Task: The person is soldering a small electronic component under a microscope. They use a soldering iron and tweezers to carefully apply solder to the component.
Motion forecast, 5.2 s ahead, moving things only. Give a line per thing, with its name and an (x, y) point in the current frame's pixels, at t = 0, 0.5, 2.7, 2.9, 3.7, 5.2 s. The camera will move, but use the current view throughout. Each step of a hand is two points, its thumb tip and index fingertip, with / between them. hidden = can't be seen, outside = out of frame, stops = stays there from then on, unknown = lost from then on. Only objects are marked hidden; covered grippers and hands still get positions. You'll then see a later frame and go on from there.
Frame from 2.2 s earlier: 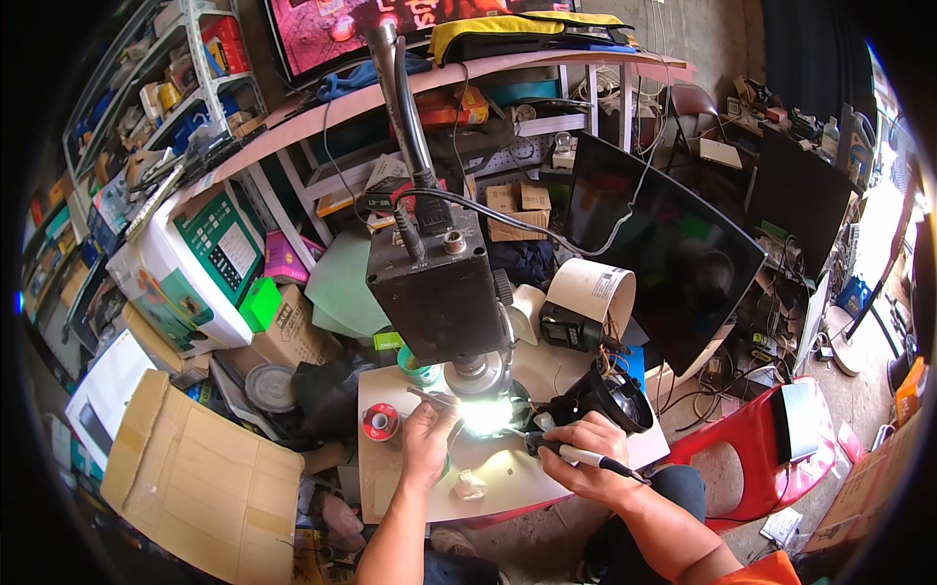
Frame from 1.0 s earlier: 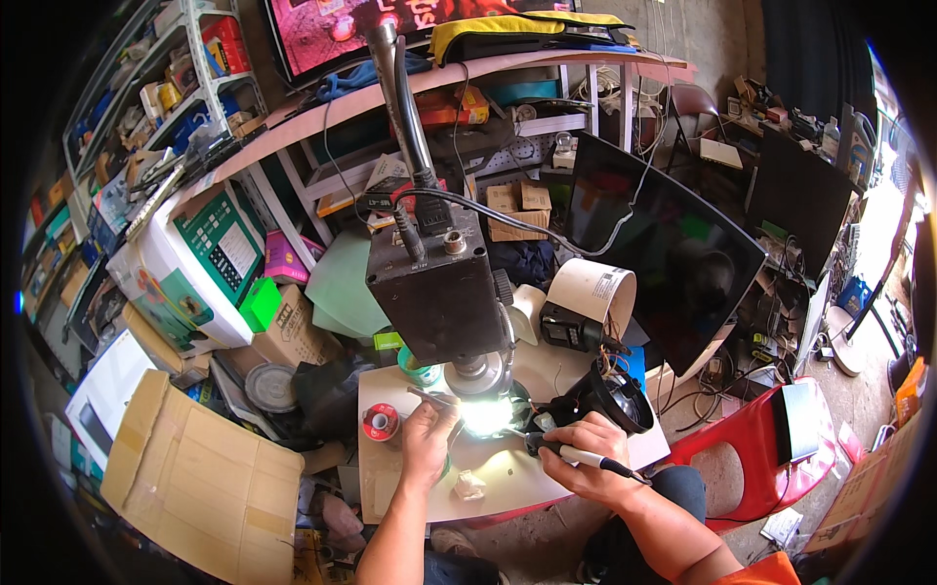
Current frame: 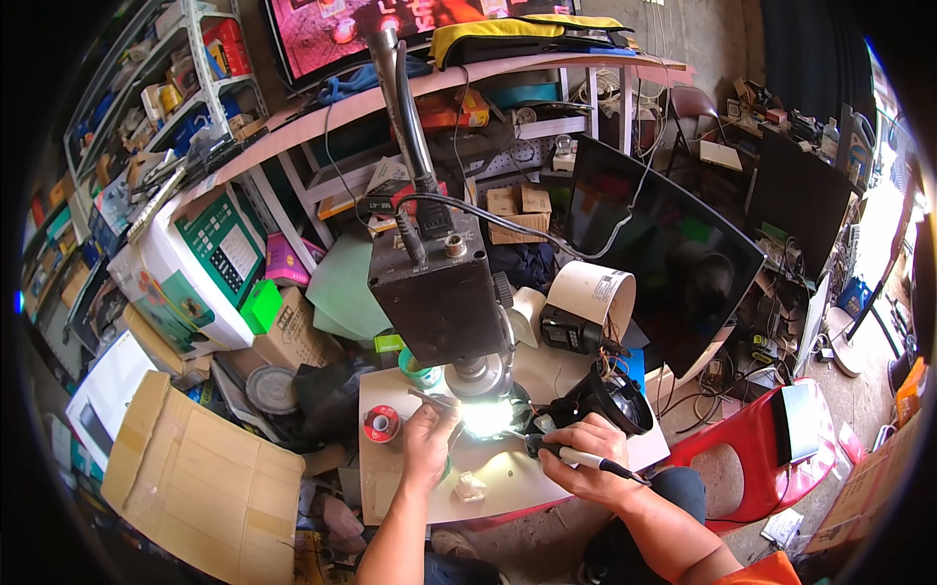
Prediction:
metal tweezers: (435, 402) (435, 401) (434, 401) (434, 401) (434, 402) (403, 405)
left hand: (455, 412)/(457, 405) (454, 412)/(456, 405) (454, 411)/(456, 404) (454, 411)/(457, 404) (455, 411)/(457, 403) (415, 407)/(412, 396)

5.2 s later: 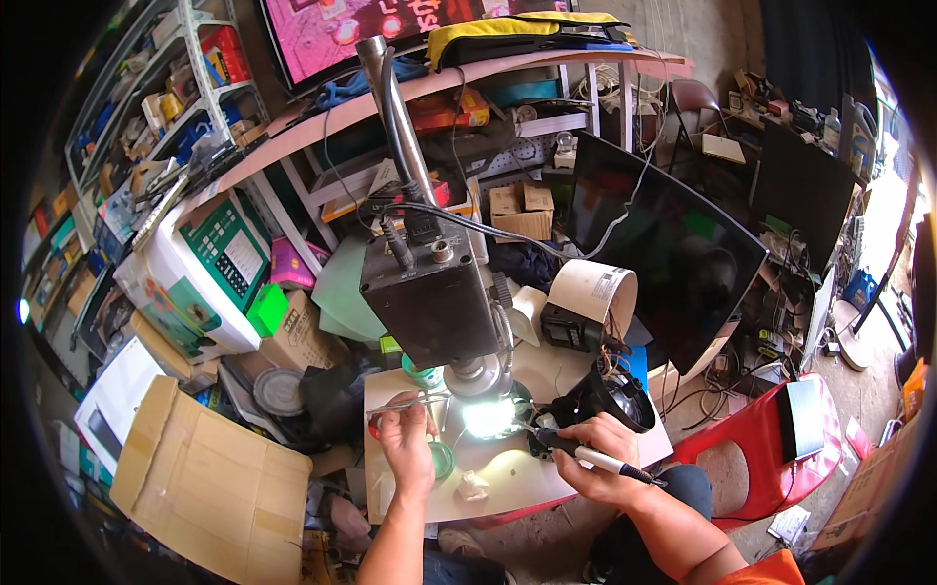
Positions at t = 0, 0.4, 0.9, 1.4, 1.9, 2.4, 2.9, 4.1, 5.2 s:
black and white soldering iron: (589, 455) (592, 452) (616, 453) (596, 458) (585, 466) (580, 469) (574, 474) stops
metal tweezers: (407, 405) (414, 406) (429, 401) (436, 399) (436, 405) (440, 409) (440, 408) (431, 410) (449, 413)
left hand: (419, 407)/(415, 396) (427, 408)/(425, 398) (431, 407)/(429, 397) (455, 401)/(453, 388) (454, 409)/(453, 398) (460, 416)/(460, 403) (459, 416)/(459, 404) (455, 416)/(452, 407) (463, 418)/(460, 407)
right hand: (558, 453)/(565, 436) (560, 456)/(566, 438) (574, 448)/(584, 430) (564, 450)/(570, 436) (557, 460)/(562, 448) (554, 463)/(558, 451) (553, 463)/(553, 453) stops

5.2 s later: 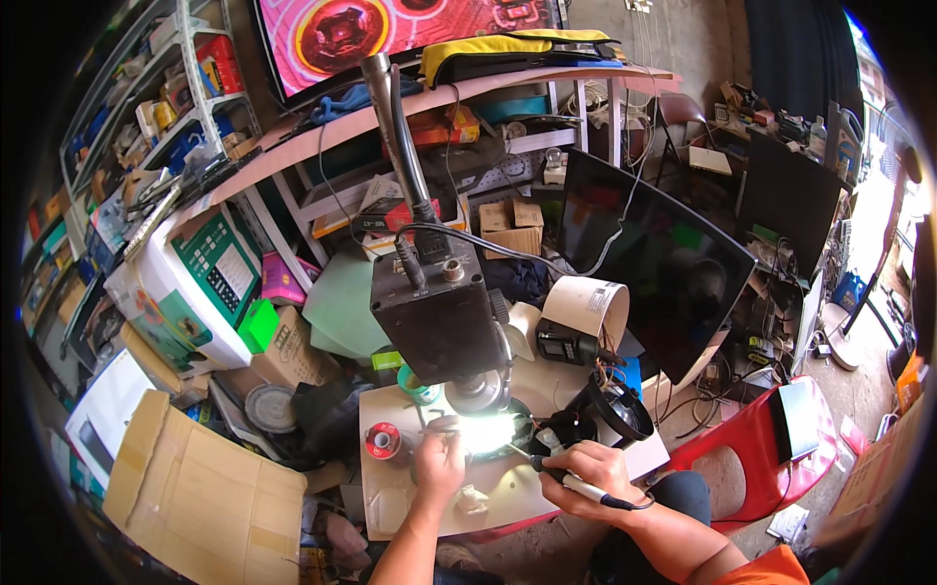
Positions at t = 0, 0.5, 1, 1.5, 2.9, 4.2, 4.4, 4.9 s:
metal tweezers: (445, 429) (443, 424) (442, 423) (442, 421) (441, 418) stops

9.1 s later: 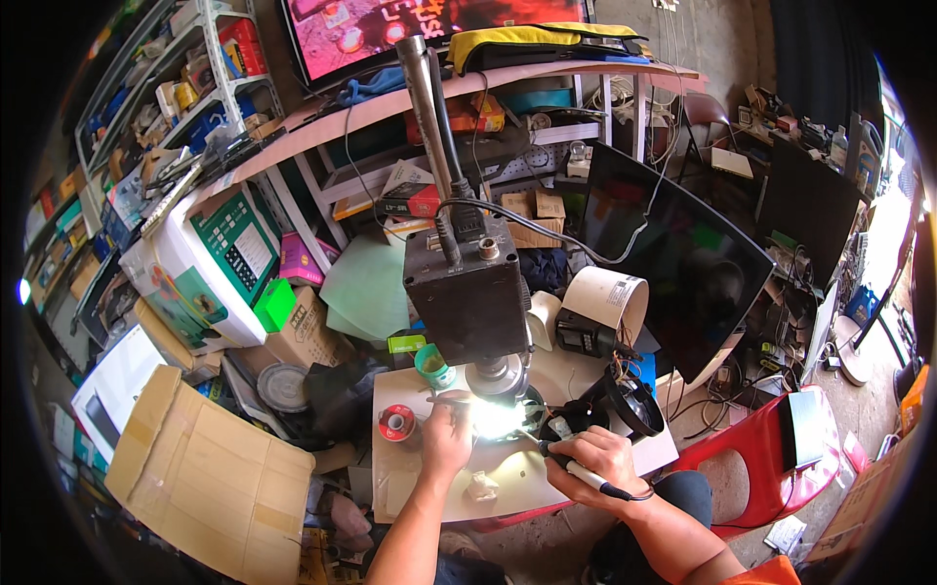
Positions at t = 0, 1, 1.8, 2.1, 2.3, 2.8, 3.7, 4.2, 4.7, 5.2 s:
black and white soldering iron: (577, 469) (576, 469) (576, 469) (576, 469) (576, 469) (577, 470) (591, 464) (596, 454) stops
right hand: (554, 463)/(559, 453) (555, 462)/(559, 453) (554, 463)/(558, 452) (555, 463)/(559, 452) (555, 463)/(559, 452) (555, 463)/(559, 452) (565, 460)/(573, 447) (570, 453)/(578, 443) stops

